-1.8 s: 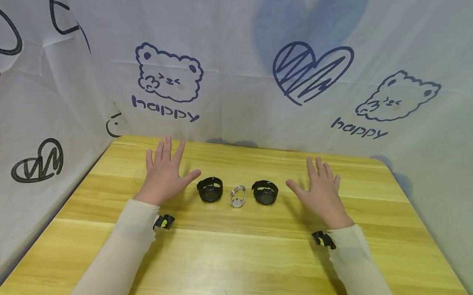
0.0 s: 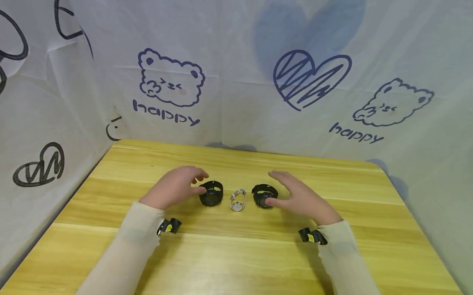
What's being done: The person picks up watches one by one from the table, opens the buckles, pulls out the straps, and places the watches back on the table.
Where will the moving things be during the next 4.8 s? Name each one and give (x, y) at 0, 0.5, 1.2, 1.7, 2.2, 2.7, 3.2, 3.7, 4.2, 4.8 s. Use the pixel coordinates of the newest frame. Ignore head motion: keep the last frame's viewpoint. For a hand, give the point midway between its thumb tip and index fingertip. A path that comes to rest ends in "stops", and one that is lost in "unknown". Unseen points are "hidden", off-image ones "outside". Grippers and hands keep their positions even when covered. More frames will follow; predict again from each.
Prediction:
black sports watch: (211, 194) (213, 195) (213, 196) (220, 182) (228, 172) (245, 192) (252, 193) (245, 190) (248, 195) (251, 197)
left hand: (207, 182) (211, 189) (212, 191) (216, 182) (220, 177) (237, 196) (246, 195) (234, 182) (240, 189) (248, 190)
right hand: (264, 184) (259, 191) (263, 189) (264, 188) (263, 174) (256, 176) (260, 181) (257, 183) (249, 189) (251, 192)

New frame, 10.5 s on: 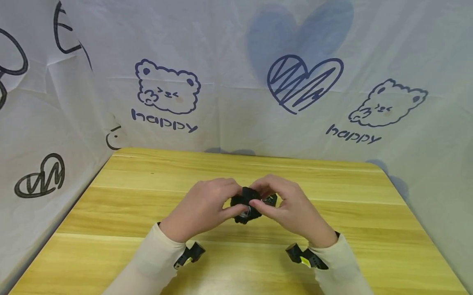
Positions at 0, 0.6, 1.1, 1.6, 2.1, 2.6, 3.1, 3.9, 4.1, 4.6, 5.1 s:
black sports watch: (247, 206) (246, 204) (243, 204) (242, 204) (242, 205) (242, 205) (238, 209) (239, 211) (238, 211) (238, 209) (240, 207)
left hand: (243, 202) (241, 200) (242, 200) (242, 198) (242, 196) (241, 193) (241, 199) (241, 200) (241, 200) (238, 198) (240, 197)

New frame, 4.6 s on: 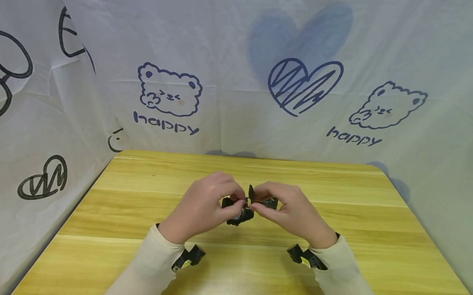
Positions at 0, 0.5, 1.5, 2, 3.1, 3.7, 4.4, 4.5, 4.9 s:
black sports watch: (239, 210) (241, 208) (246, 212) (248, 204) (241, 205) (241, 210) stops
right hand: (248, 200) (249, 196) (249, 196) (254, 193) (246, 197) (248, 202) stops

